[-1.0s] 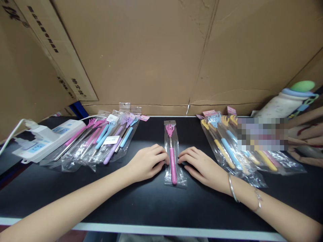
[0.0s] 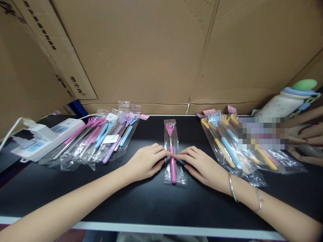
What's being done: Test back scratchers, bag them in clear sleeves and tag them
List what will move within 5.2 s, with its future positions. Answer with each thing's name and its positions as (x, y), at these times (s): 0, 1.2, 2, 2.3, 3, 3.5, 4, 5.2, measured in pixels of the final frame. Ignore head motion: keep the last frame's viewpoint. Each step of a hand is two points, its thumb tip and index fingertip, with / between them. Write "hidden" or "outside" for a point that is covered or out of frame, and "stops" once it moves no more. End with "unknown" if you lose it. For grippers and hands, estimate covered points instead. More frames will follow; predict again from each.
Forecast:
pink back scratcher in clear sleeve: (172, 153) (173, 150) (172, 154) (172, 151) (165, 140) (182, 145) (177, 151) (173, 155)
left hand: (164, 160)/(172, 156) (164, 161)/(173, 149) (174, 185)/(174, 177) (163, 176)/(171, 178) (160, 157)/(153, 156) (179, 161)/(173, 165) (169, 174)/(175, 172) (168, 180)/(171, 182)
right hand: (186, 164)/(173, 157) (182, 162)/(174, 150) (186, 162)/(179, 159) (189, 159)/(181, 157) (187, 159)/(182, 159) (180, 163)/(183, 160) (180, 170)/(179, 166) (184, 183)/(181, 185)

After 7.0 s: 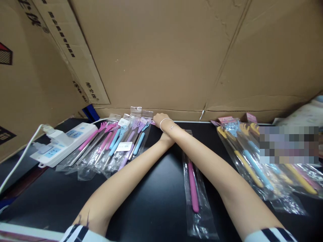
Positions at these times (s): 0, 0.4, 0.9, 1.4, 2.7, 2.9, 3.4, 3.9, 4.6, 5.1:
pink back scratcher in clear sleeve: (191, 169) (191, 169) (191, 169) (191, 175) stops
small pink and white paper tag: hidden (171, 113) (195, 123) (195, 121) (189, 124) (189, 125) (188, 125) (188, 126) (187, 128) (186, 129)
left hand: (184, 134)/(184, 129) (185, 133)/(183, 132) (184, 134)/(183, 132) (180, 130)/(181, 130) (181, 126)/(182, 123) (180, 127)/(182, 123) (180, 126)/(183, 122) (181, 126)/(183, 120) (180, 129)/(184, 123) (179, 130)/(181, 120)

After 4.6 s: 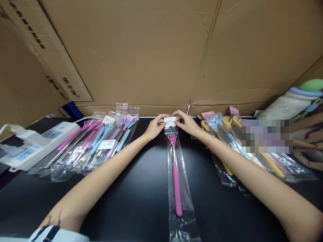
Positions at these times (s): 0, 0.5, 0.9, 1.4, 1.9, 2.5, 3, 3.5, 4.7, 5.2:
small pink and white paper tag: (170, 122) (170, 123) (170, 124) (169, 126) stops
right hand: (175, 122)/(172, 118) (176, 123)/(170, 119) (176, 124)/(170, 120) (175, 123)/(171, 122) (173, 125)/(171, 122) (172, 128)/(171, 124) (171, 129)/(170, 125) (171, 131)/(171, 126) (174, 128)/(173, 125) (174, 128)/(173, 123)

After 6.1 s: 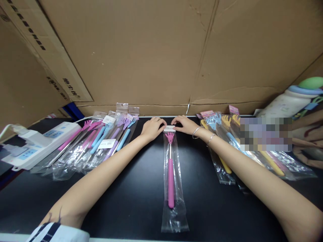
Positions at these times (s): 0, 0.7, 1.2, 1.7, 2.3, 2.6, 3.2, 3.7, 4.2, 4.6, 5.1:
left hand: (166, 126)/(166, 126) (161, 126)/(165, 125) (161, 126)/(164, 125) (161, 125)/(164, 124) (161, 126)/(164, 124) (161, 126)/(164, 125) (161, 126)/(164, 125) (161, 126)/(164, 125) (161, 126)/(164, 124) (161, 126)/(164, 125) (163, 133)/(165, 124)
right hand: (173, 128)/(172, 125) (177, 125)/(173, 124) (177, 125)/(173, 124) (177, 125)/(173, 123) (176, 124)/(173, 124) (177, 125)/(173, 123) (176, 125)/(173, 124) (177, 125)/(174, 124) (183, 126)/(179, 121) (172, 197)/(167, 196) outside/(167, 217)

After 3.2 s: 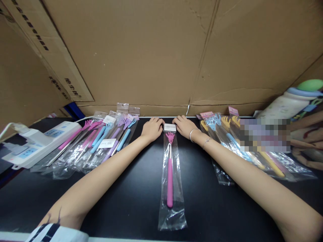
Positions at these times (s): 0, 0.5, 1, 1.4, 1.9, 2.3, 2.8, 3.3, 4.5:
pink back scratcher in clear sleeve: (170, 164) (170, 164) (170, 164) (170, 164) (171, 169) (173, 172) (175, 173) (177, 171) (178, 160)
small pink and white paper tag: (170, 128) (170, 128) (170, 128) (170, 128) (173, 133) (172, 132) (171, 133) (175, 132) (189, 132)
left hand: (161, 126)/(164, 125) (161, 126)/(164, 125) (161, 126)/(164, 125) (161, 126)/(164, 125) (163, 133)/(165, 124) (169, 232)/(171, 214) (168, 219)/(163, 225) (169, 209)/(169, 196) (168, 192)/(169, 201)
right hand: (176, 125)/(173, 124) (177, 125)/(174, 125) (183, 126)/(179, 122) (171, 197)/(167, 195) outside/(166, 217) (182, 234)/(178, 232) (187, 223)/(185, 231) (188, 212)/(184, 216) (174, 180)/(179, 196)

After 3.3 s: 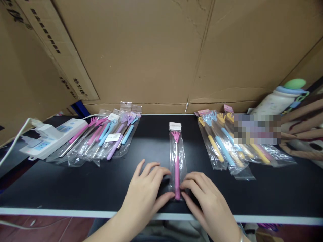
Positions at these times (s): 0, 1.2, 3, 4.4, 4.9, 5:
pink back scratcher in clear sleeve: (177, 161) (177, 152) hidden (168, 146) stops
small pink and white paper tag: (175, 126) (188, 126) hidden (162, 120) stops
left hand: (170, 189)/(170, 178) (169, 174)/(170, 181) unknown
right hand: (187, 190)/(183, 192) (175, 165)/(179, 179) (171, 204)/(164, 200) (221, 185)/(209, 178) (180, 173)/(178, 165) (180, 169)/(178, 165)

